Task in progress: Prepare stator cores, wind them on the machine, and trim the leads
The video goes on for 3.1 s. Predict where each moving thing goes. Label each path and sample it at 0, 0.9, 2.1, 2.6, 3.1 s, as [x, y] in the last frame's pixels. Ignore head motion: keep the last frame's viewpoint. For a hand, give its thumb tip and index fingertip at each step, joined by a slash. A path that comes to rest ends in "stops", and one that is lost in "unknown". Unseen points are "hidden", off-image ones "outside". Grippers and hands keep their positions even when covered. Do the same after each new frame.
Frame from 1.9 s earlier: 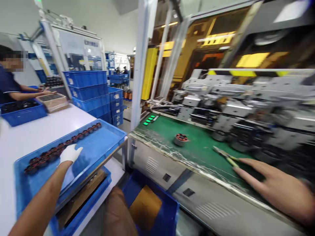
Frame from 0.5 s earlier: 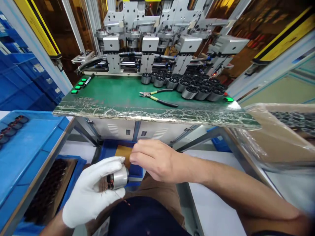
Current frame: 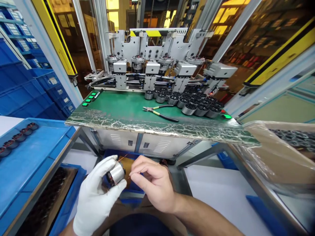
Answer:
copper-wound stator: [116, 174] [89, 174] [105, 183] [95, 183] hidden
green-handled wire cutters: [157, 111] [154, 118] [132, 191] [133, 182] [136, 115]
left hand: [119, 179]/[112, 160] [94, 178]/[86, 163] [109, 189]/[103, 174] [93, 185]/[91, 172] [6, 176]/outside
right hand: [131, 173]/[130, 181] [154, 127]/[154, 115] [143, 207]/[122, 178] [142, 189]/[128, 174] [138, 119]/[140, 111]

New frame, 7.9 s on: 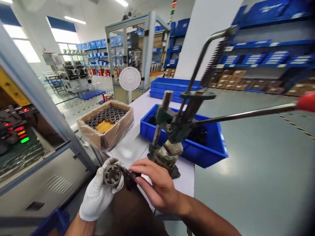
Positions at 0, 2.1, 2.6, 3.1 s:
steel stator core: [113, 176] [132, 149] [120, 178] [121, 179]
black plastic insulator cap: [132, 178] [129, 148] [118, 174] [115, 178]
left hand: [101, 165]/[114, 157] [138, 152]/[132, 144] [126, 190]/[120, 162] [118, 192]/[124, 167]

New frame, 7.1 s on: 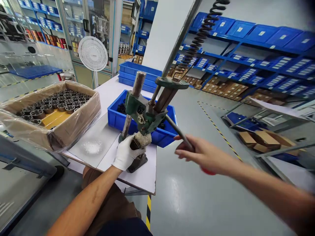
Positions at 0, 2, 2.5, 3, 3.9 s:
press lever with red knob: [185, 139] [218, 94] stops
steel stator core: hidden hidden hidden [47, 113] [69, 195]

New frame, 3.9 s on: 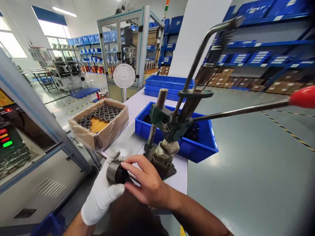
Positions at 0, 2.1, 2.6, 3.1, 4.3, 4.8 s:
steel stator core: [114, 172] [125, 147] [128, 153] [132, 166] [123, 170] [133, 143]
black plastic insulator cap: [122, 174] [124, 146] [126, 152] [128, 165] [117, 171] hidden
black plastic insulator cap: hidden hidden hidden [175, 169] [130, 169] [133, 141]
left hand: [123, 182]/[119, 155] [131, 146]/[126, 142] unknown
right hand: [124, 182]/[122, 164] [195, 131]/[192, 129] [190, 115]/[194, 114] [180, 170]/[177, 162] [137, 187]/[134, 169] unknown

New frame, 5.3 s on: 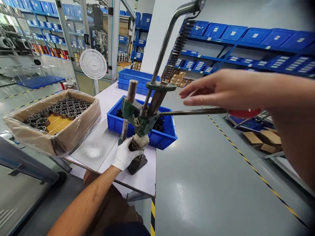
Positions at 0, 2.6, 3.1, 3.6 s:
press lever with red knob: [209, 111] [202, 94] stops

